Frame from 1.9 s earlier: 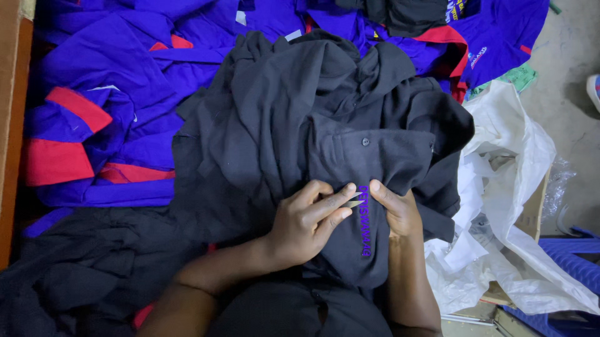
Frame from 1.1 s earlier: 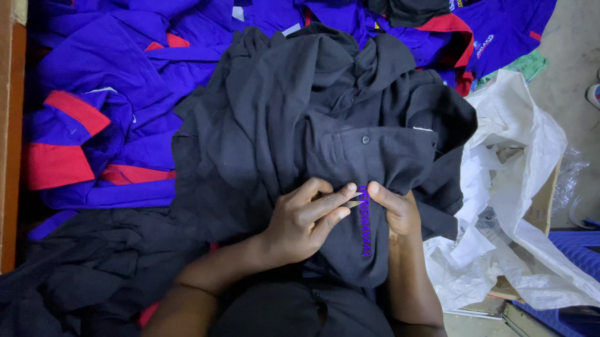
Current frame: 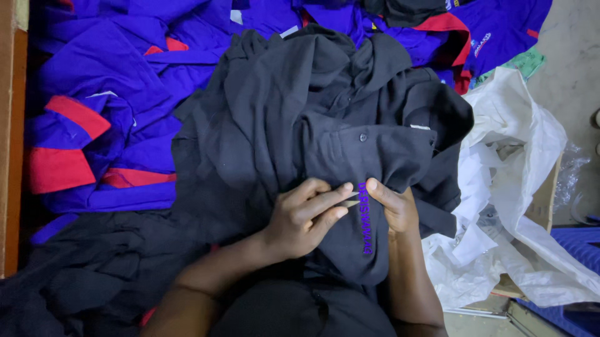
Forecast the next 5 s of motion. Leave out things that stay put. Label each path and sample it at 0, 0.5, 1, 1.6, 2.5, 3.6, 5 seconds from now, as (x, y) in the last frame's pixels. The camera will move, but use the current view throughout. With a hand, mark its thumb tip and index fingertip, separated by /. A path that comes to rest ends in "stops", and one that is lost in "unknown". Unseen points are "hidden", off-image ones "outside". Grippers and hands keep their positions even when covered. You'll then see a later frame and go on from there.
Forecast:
small metal thread snips: (348, 199) (348, 202) (353, 199) (352, 195) (348, 209) (354, 208) (355, 210)
left hand: (347, 211)/(352, 192) (344, 215)/(352, 196) (349, 214)/(356, 197) (346, 206)/(353, 192) (345, 224)/(353, 203) (348, 219)/(355, 205) (349, 220)/(356, 207)
right hand: (368, 190)/(371, 164) (370, 189)/(374, 167) (372, 187)/(376, 166) (370, 193)/(372, 170) (368, 206)/(378, 173) (363, 206)/(374, 174) (364, 202)/(375, 174)

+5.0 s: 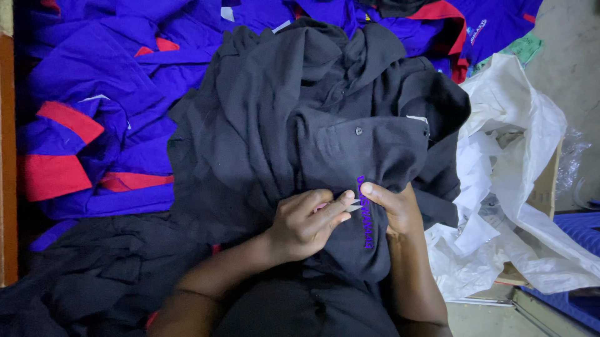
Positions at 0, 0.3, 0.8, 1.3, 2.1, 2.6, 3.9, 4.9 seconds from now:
small metal thread snips: (352, 205) (353, 202) (351, 211) (358, 206) (347, 194) (352, 221) (355, 218) (357, 215)
left hand: (346, 215)/(352, 202) (348, 214)/(355, 200) (347, 225)/(353, 208) (350, 217)/(360, 205) (347, 211)/(351, 191) (350, 234)/(358, 214) (350, 232)/(358, 214) (351, 225)/(358, 213)
right hand: (361, 197)/(371, 168) (362, 194)/(371, 166) (360, 193)/(374, 164) (361, 191)/(374, 163) (368, 212)/(374, 176) (372, 208)/(382, 169) (368, 206)/(383, 167) (369, 206)/(378, 171)

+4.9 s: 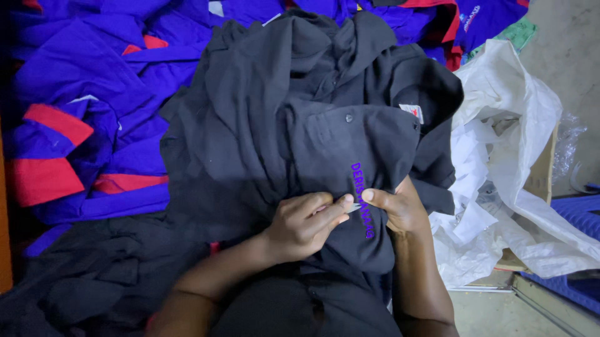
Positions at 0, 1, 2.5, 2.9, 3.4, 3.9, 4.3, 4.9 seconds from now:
small metal thread snips: (351, 208) (351, 216) (343, 196) (351, 227) (352, 228) (355, 225) (355, 223) (330, 188)
left hand: (345, 218)/(352, 205) (350, 231)/(355, 212) (346, 212)/(347, 193) (348, 241)/(355, 223) (348, 242)/(354, 225) (354, 239)/(358, 222) (354, 236)/(357, 220) (339, 326)/(364, 330)
right hand: (364, 198)/(371, 163) (361, 195)/(374, 154) (371, 243)/(376, 177) (367, 206)/(372, 187) (365, 204)/(372, 182) (365, 203)/(373, 181) (364, 200)/(369, 181) (375, 188)/(369, 170)

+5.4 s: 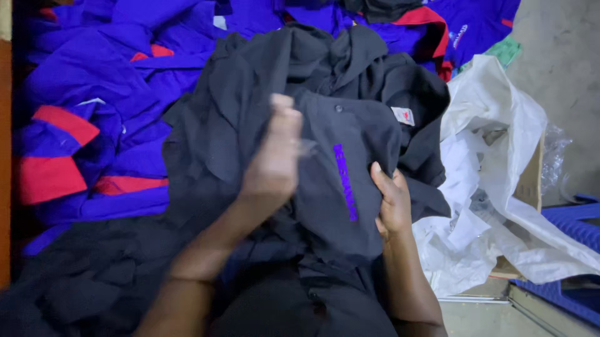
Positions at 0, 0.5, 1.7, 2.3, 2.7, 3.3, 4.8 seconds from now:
small metal thread snips: (304, 148) hidden (354, 233) (360, 232) hidden hidden hidden
black polo shirt with purple lettering: (322, 139) (326, 144) (324, 154) (325, 153) (331, 205) (335, 255) outside
left hand: (308, 183)/(324, 160) (320, 273)/(345, 261) (348, 243)/(353, 231) (354, 244)/(360, 232) (332, 177)/(356, 158) (349, 227)/(360, 231) (217, 1)/outside
right hand: (373, 167)/(367, 165) (393, 158)/(382, 157) (374, 184)/(359, 172) (373, 184)/(358, 173) (336, 306)/(343, 277) (395, 114)/(388, 119) (425, 88)/(428, 97)

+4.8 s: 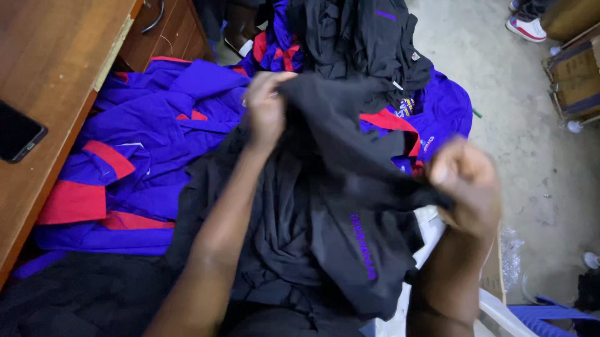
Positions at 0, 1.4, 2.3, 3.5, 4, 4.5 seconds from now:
small metal thread snips: hidden hidden (351, 214) (353, 224) (354, 221) (347, 231)
black polo shirt with purple lettering: (337, 187) (313, 181) (327, 187) (326, 193) stops
left hand: (290, 91)/(303, 89) (325, 240)/(334, 227) (353, 231)/(356, 198) (352, 233)/(357, 221) (349, 229)/(355, 220) (345, 242)/(350, 227)
right hand: (435, 170)/(437, 176) (366, 246)/(364, 237) (377, 241)/(379, 215) (382, 240)/(383, 216) stops

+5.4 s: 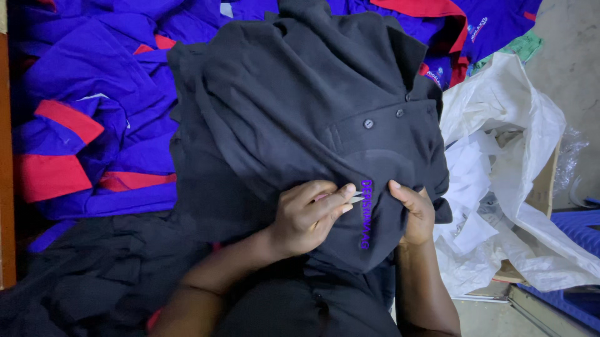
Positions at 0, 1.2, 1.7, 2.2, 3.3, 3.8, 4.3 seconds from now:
small metal thread snips: (353, 198) (350, 207) (353, 205) (352, 212) stops
left hand: (348, 207)/(354, 196) (347, 221)/(353, 203) (349, 217)/(355, 205) (351, 223)/(356, 207) stops

